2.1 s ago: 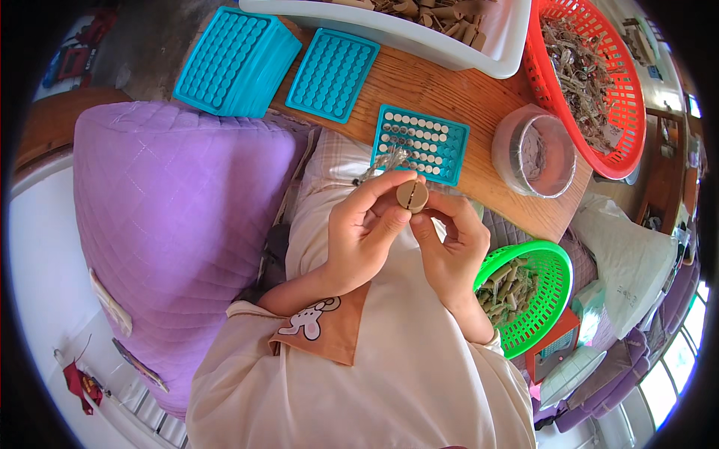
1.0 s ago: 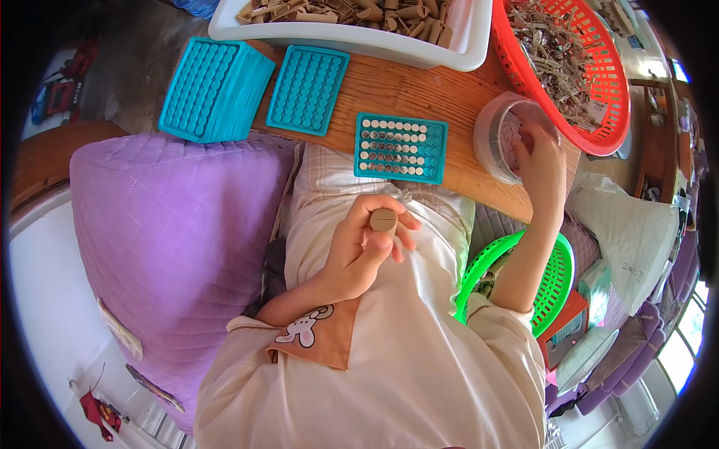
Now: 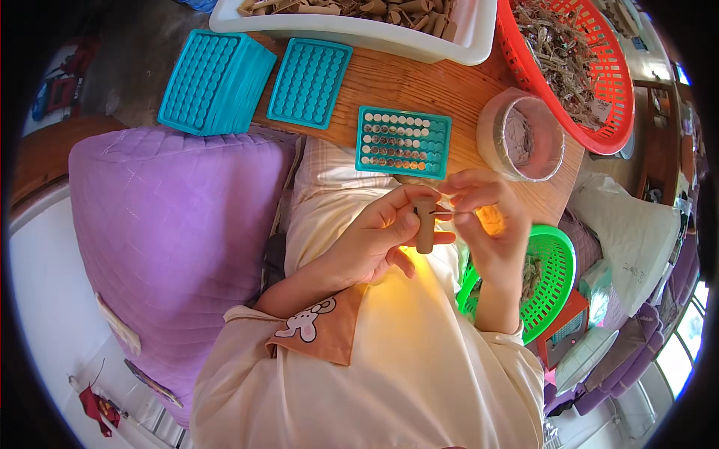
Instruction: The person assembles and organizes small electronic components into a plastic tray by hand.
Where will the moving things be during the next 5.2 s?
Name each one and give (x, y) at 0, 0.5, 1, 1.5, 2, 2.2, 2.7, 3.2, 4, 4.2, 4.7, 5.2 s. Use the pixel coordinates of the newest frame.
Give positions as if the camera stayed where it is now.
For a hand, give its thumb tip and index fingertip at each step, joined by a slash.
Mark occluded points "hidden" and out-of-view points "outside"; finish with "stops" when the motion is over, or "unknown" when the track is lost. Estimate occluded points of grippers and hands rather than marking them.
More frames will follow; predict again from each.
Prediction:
cork-shaped light with wire string: (425, 224) (422, 224) (419, 213) (418, 212) (411, 204) (408, 201) (350, 185) (352, 262) (414, 238) (428, 241) (440, 243) (441, 231)
LED wire bundle with switch: hidden hidden hidden hidden hidden hidden hidden (424, 187) (442, 190) (456, 191) (453, 169) (457, 190)
small white insulating tab: (443, 211) (435, 209) (431, 202) (427, 196) (423, 190) (405, 187) (344, 178) hidden hidden hidden hidden hidden
left hand: (414, 211)/(437, 192) (416, 210)/(434, 200) (414, 199)/(430, 188) (418, 198)/(427, 187) (400, 186)/(421, 187) (394, 183)/(417, 182) (330, 165)/(372, 157) (321, 245)/(385, 261) (420, 213)/(419, 161) (431, 203)/(440, 181) (414, 185)/(417, 165) (432, 202)/(428, 176)
right hand: (458, 210)/(464, 206) (440, 206)/(444, 202) (437, 200)/(440, 197) (433, 195)/(435, 192) (427, 189)/(432, 185) (424, 188)/(426, 184) (413, 236)/(402, 175) (399, 229)/(397, 216) (438, 226)/(430, 205) (441, 220)/(433, 197) (457, 214)/(458, 196) (462, 200)/(468, 188)

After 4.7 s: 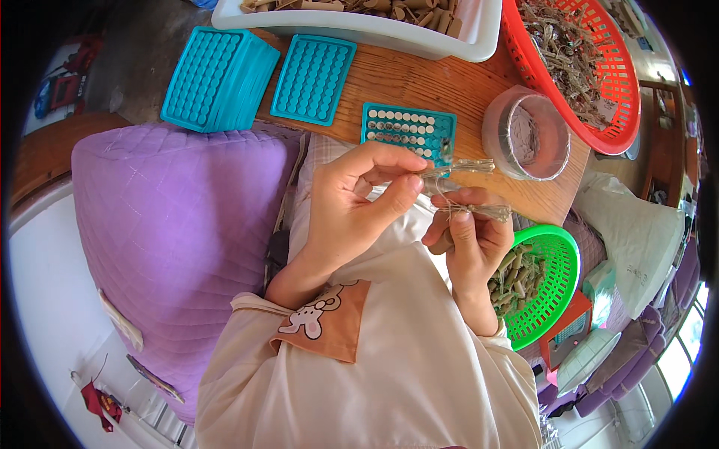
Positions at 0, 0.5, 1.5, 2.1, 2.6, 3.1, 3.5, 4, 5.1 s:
cork-shaped light with wire string: (442, 241) (443, 230) (516, 238) hidden hidden hidden hidden hidden hidden
LED wire bundle with switch: (455, 167) (460, 189) (446, 150) (461, 198) (411, 236) (418, 175) (400, 189) (371, 148) (338, 132)
left hand: (416, 183)/(419, 163) (434, 201)/(430, 175) (414, 173)/(409, 142) (428, 205)/(431, 181) (416, 209)/(425, 183) (417, 193)/(416, 161) (403, 201)/(402, 181) (349, 155)/(337, 126) (325, 132)/(320, 112)
right hand: (460, 213)/(460, 195) (465, 199)/(470, 187) (536, 217)/(538, 206) (535, 222)/(527, 203) (417, 238)/(414, 195) (432, 183)/(438, 164) (419, 192)/(417, 171) (396, 109)/(389, 74) (366, 117)/(361, 100)

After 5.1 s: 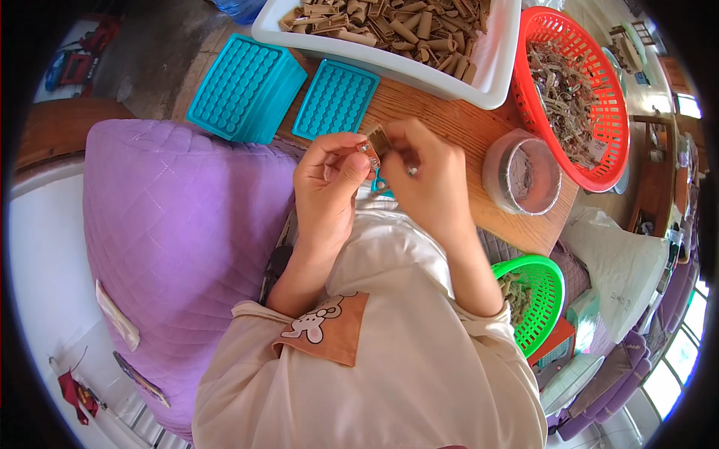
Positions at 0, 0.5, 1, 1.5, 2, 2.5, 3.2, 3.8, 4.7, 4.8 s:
teal tray of button batteries: (381, 185) (381, 185) (381, 185) (381, 185) (381, 185) (381, 185) (418, 172) (418, 165) stops
LED wire bundle with switch: (370, 161) (386, 172) (396, 167) (406, 197) (406, 179) (375, 182) (387, 215) (397, 220) stops
brown cork-shaped half shell: (379, 141) (394, 153) (391, 158) (388, 164) (403, 174) (369, 170) (389, 188) (403, 196) stops
left hand: (359, 159)/(355, 141) (386, 162)/(372, 143) (392, 161)/(402, 141) (381, 161)/(395, 144) (402, 177)/(413, 157) (371, 172)/(377, 153) (389, 184)/(393, 159) (407, 199)/(409, 174) stops
right hand: (393, 150)/(390, 134) (397, 174)/(406, 157) (395, 181)/(406, 160) (411, 188)/(420, 162) (418, 192)/(428, 152) (454, 166)/(457, 148) (449, 162)/(447, 154) (415, 198)/(419, 190) (429, 190)/(433, 183) (415, 201)/(417, 191)

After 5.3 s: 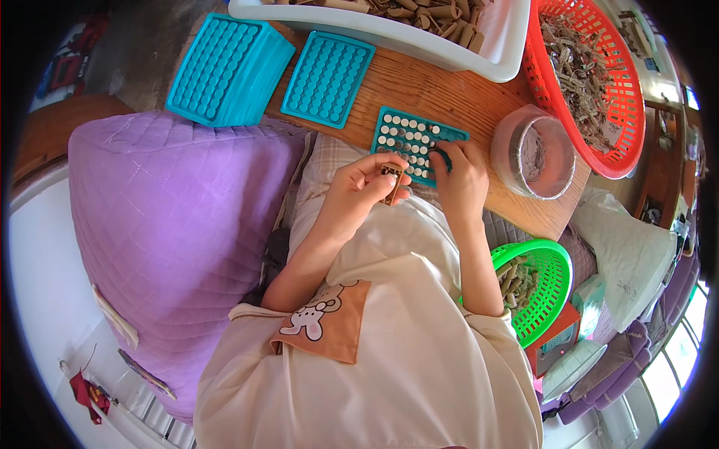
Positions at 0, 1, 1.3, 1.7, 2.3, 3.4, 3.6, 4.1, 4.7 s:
brown cork-shaped half shell: (391, 183) (411, 191) (405, 204) (394, 189) (397, 170) (425, 160) (418, 165) (417, 159) (413, 155)
brown cork-shaped half shell cover: hidden hidden hidden hidden outside (441, 164) (425, 174) (417, 170) (420, 159)
left hand: (391, 176)/(402, 164) (415, 199)/(420, 178) (407, 212)/(421, 195) (394, 197)/(409, 183) (397, 167)/(409, 145) (435, 184)/(434, 137) (437, 188)/(432, 140) (424, 183)/(435, 153) (407, 149)/(427, 132)
right hand: (439, 156)/(442, 146) (426, 199)/(427, 180) (423, 169)/(409, 135) outside (461, 2)/outside (431, 184)/(447, 165) (419, 185)/(439, 166) (408, 190)/(420, 169) (525, 137)/(526, 133)

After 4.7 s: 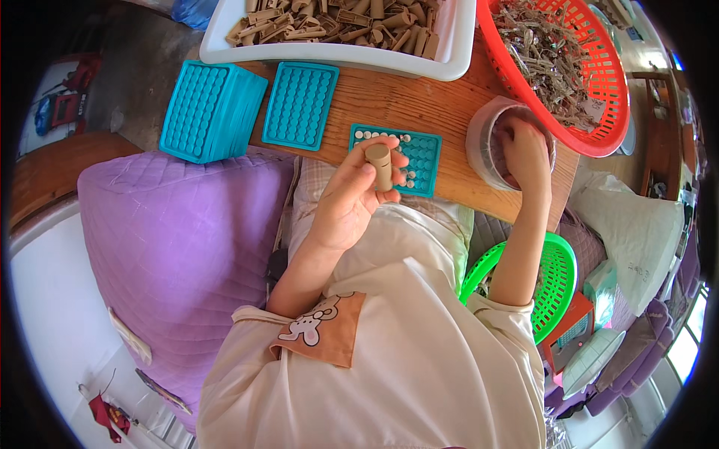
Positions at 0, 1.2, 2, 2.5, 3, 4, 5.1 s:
brown cork-shaped half shell: (376, 166) (405, 188) (407, 184) (408, 182) (412, 196) (415, 195) hidden
brown cork-shaped half shell cover: (384, 168) (412, 189) (413, 185) (414, 183) (420, 197) (423, 195) hidden
small white insulating tab: hidden (528, 137) (494, 141) (509, 142) (435, 183) (430, 181) hidden
left hand: (368, 161)/(390, 142) (393, 177)/(417, 159) (390, 169)/(418, 161) (394, 166)/(418, 163) (406, 184)/(428, 167) (415, 183)/(433, 170) (304, 18)/(296, 14)
right hand: (503, 130)/(504, 125) (534, 144)/(531, 141) (504, 141)/(507, 138) (511, 146)/(508, 140) (441, 183)/(443, 178) (437, 178)/(435, 175) (567, 215)/(565, 190)

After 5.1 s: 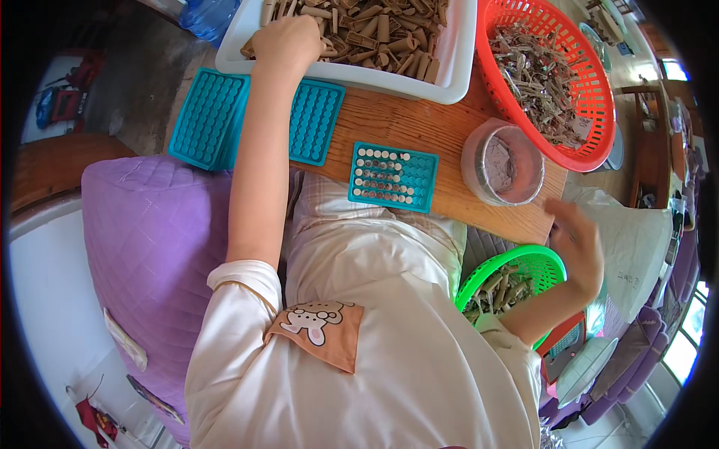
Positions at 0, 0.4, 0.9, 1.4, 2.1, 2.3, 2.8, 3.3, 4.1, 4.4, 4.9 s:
brown cork-shaped half shell: hidden hidden (397, 46) (428, 181) (391, 207) (392, 209) (407, 192) (407, 199) (401, 187) stops
LED wire bundle with switch: hidden hidden (602, 99) (469, 170) (436, 204) (436, 206) (421, 205) (417, 210) (416, 204) (420, 210) (407, 188)
left hand: (320, 37)/(312, 32) (325, 42)/(313, 37) (391, 56)/(404, 41) (471, 188)/(467, 156) (430, 213)/(421, 193) (430, 217)/(422, 195) (401, 200)/(414, 166) (415, 225)/(416, 171) (401, 199)/(399, 152) (379, 177)/(388, 145) (400, 194)/(402, 158)
right hand: (555, 227)/(553, 204) (536, 115)/(527, 98) (620, 94)/(610, 77) (476, 178)/(482, 151) (439, 211)/(450, 193) (440, 213)/(452, 196) (424, 212)/(440, 206) (421, 222)/(430, 218) (422, 212)/(435, 191) (433, 206)/(446, 165) (417, 200)/(426, 148)

